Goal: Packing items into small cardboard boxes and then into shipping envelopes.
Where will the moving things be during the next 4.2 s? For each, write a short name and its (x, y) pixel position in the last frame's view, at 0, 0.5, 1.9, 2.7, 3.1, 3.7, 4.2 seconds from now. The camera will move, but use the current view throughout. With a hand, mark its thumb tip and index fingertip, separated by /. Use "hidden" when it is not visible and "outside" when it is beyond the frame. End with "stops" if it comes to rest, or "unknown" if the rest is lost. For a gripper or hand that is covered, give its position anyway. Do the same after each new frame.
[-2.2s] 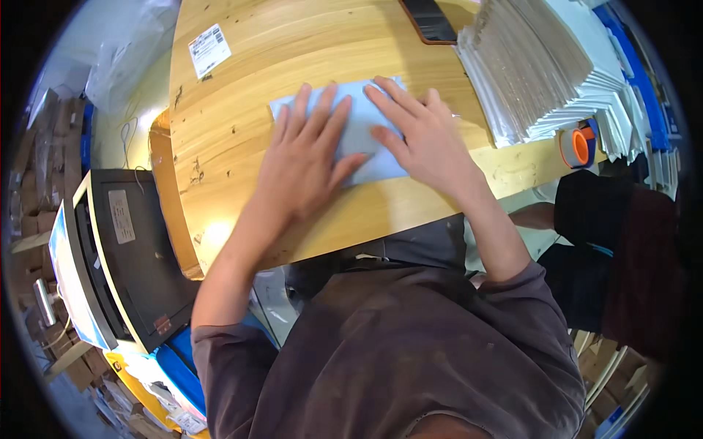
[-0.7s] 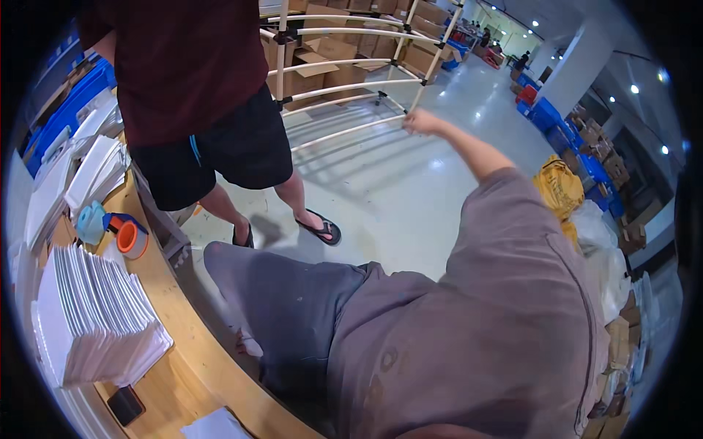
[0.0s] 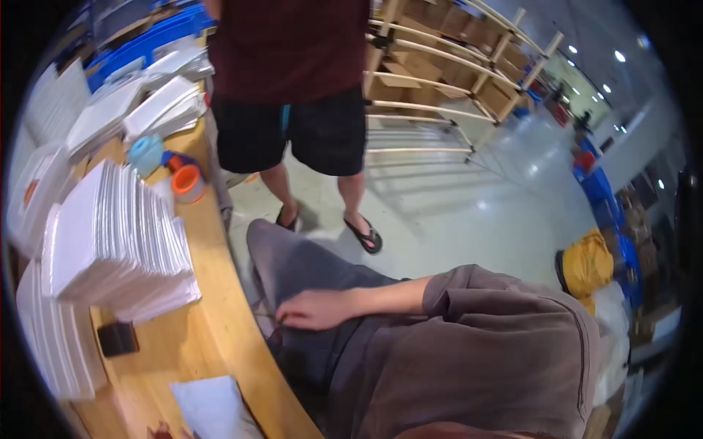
left hand: (169, 425)/(149, 426) (193, 431)/(161, 418) (193, 430)/(183, 416) (243, 426)/(236, 418) (228, 432)/(225, 432) (195, 419)/(186, 414) (165, 416)/(160, 406)
right hand: (291, 322)/(285, 319) (280, 360)/(295, 355) (241, 354)/(268, 358) outside/(262, 438) (227, 435)/(256, 424) (216, 378)/(203, 377) outside

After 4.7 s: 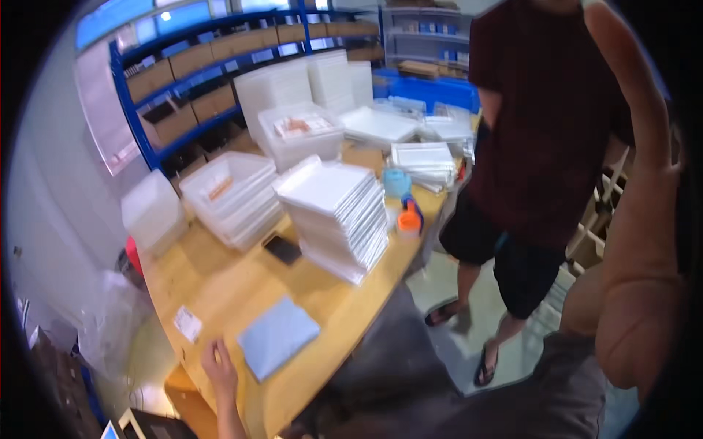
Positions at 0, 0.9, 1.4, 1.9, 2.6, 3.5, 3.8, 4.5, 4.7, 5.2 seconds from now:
white shipping label: (188, 323) (188, 323) (188, 323) (185, 329) (311, 326) (320, 309) (333, 317) (358, 292) (348, 280) (272, 305)
left hand: (220, 344)/(224, 343) (223, 380)/(222, 378) (198, 336)/(187, 341) (200, 359)/(206, 362) (333, 378)/(333, 374) (332, 365)/(334, 361) (328, 359)/(330, 356) (202, 413)/(198, 413) (207, 415)/(200, 415) (290, 356)/(267, 346)

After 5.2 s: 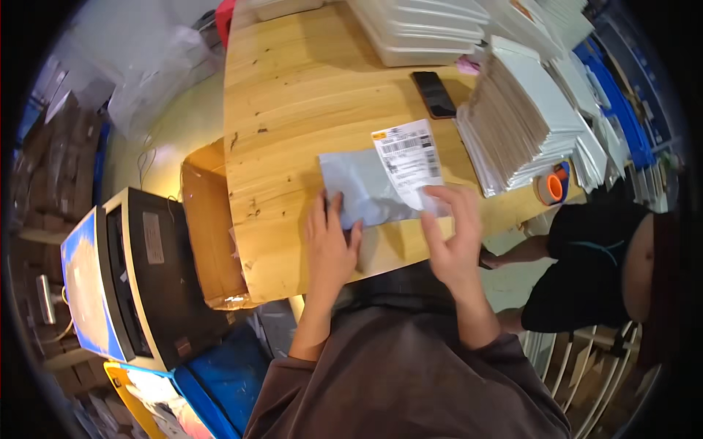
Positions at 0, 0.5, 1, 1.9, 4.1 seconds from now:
light blue poly mailer: (371, 187) (376, 187) (230, 190) (86, 301) hidden
white shipping label: (409, 162) (379, 191) (217, 216) hidden hidden
left hand: (353, 223)/(330, 195) (379, 194)/(376, 162) (245, 223)/(198, 200) (98, 308)/(97, 307) (151, 391)/(131, 370)
right hand: (418, 219)/(430, 190) (380, 226)/(392, 194) (407, 233)/(408, 207) (404, 231)/(399, 212) (448, 25)/(434, 26)

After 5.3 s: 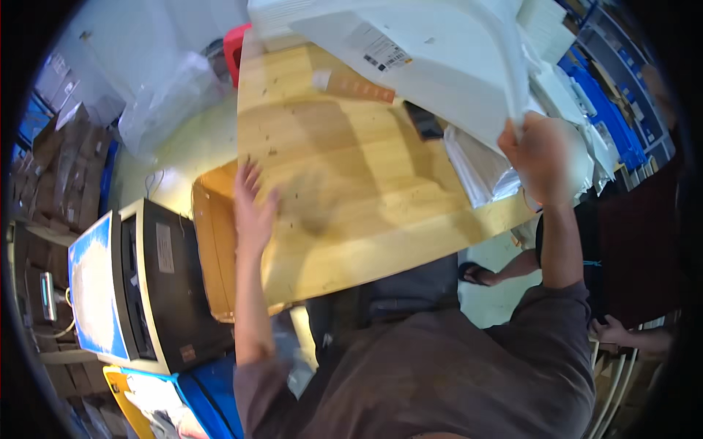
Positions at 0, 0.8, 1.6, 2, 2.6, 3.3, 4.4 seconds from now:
white plastic tray: (423, 55) outside outside stops
orange and white product box: (360, 87) (341, 160) (348, 153) (323, 148) (297, 125) (313, 137) (367, 146)
white shipping label: (321, 80) (375, 134) (369, 112) (403, 95) (368, 131) (373, 120) (373, 120)
left hand: (282, 194)/(251, 163) (377, 169)/(376, 146) (324, 143)/(313, 124) (326, 146)/(298, 124) (304, 139)/(295, 129) (319, 142)/(319, 127) (356, 144)/(345, 118)
right hand: (511, 122)/(521, 119) (484, 5)/(478, 2) (377, 121)/(377, 117) (410, 108)/(400, 103) (382, 117)/(397, 100) (362, 131)/(362, 120) (401, 120)/(383, 127)

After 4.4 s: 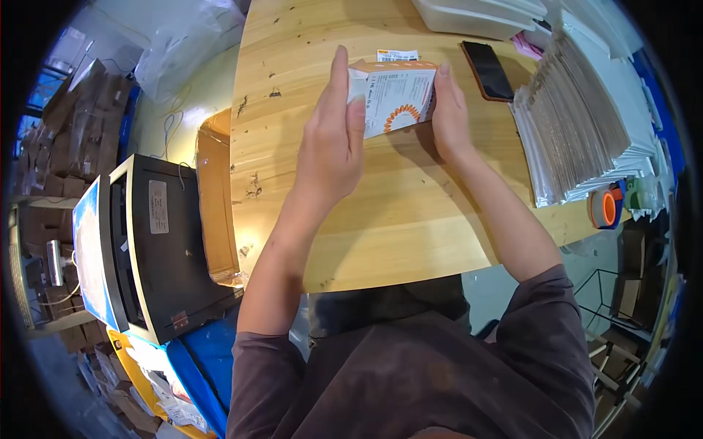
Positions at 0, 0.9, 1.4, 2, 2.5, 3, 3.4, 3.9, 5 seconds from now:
orange and white product box: (393, 99) (417, 23) (416, 50) (415, 85) hidden hidden hidden hidden hidden
white shipping label: (398, 56) (398, 56) (398, 56) (398, 56) (398, 56) (398, 56) (398, 56) (398, 56) (409, 70)
white bubble mailer: (610, 88) (610, 88) (565, 43) (383, 173) (380, 193) (358, 132) (378, 142) (371, 148) (325, 76)
white adhesive liner strip: hidden hidden hidden hidden hidden (475, 74) hidden hidden (449, 81)
left hand: (359, 100)/(345, 56) (576, 55)/(572, 29) outside (356, 128)/(357, 123) (375, 129)/(364, 93) (321, 92)/(279, 50) (333, 94)/(281, 48) (323, 98)/(294, 37) (325, 109)/(320, 88)
right hand: (444, 66)/(416, 75) (442, 61)/(463, 42) (464, 49)/(476, 35) (433, 64)/(427, 57) (386, 119)/(391, 118) (487, 50)/(475, 54) (432, 88)/(432, 99) (424, 94)/(423, 93) (435, 87)/(446, 87)

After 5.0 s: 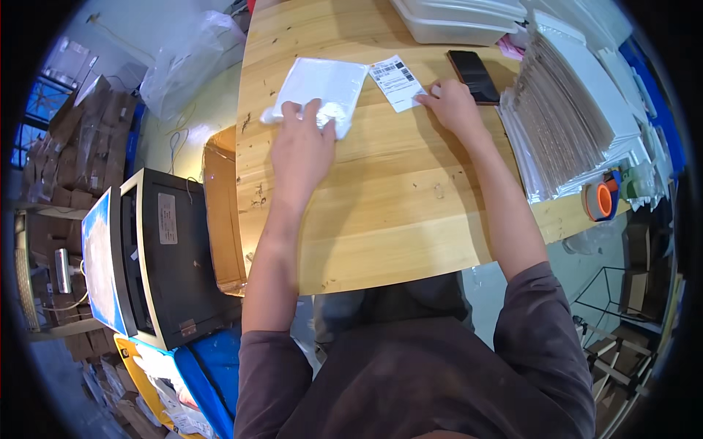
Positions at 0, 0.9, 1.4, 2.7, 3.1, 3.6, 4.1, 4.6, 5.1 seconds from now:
white shipping label: (398, 83) (383, 56) (366, 100) (341, 84) (349, 89) (448, 51) (345, 99) (343, 150) (77, 285)
white bubble mailer: (319, 94) (321, 105) (321, 105) (321, 105) (321, 105) (335, 99) (338, 110) (352, 161) (79, 304)
white adhesive liner strip: (436, 90) (425, 94) (406, 120) (378, 169) (393, 145) (440, 133) hidden hidden hidden
label backing paper: hidden hidden hidden hidden (305, 108) (184, 219) hidden hidden hidden
left hand: (320, 125)/(315, 105) (357, 114)/(362, 106) (368, 126)/(372, 119) (336, 131)/(339, 113) (292, 105)/(292, 99) (299, 103)/(282, 88) (340, 107)/(329, 83) (337, 201)/(352, 169) (93, 307)/(80, 303)
right hand: (423, 97)/(434, 97) (398, 94)/(408, 94) (382, 119)/(381, 114) (368, 122)/(365, 131) (418, 78)/(421, 89) (461, 66)/(433, 67) (355, 132)/(365, 98) (456, 235)/(452, 218) (268, 343)/(258, 344)

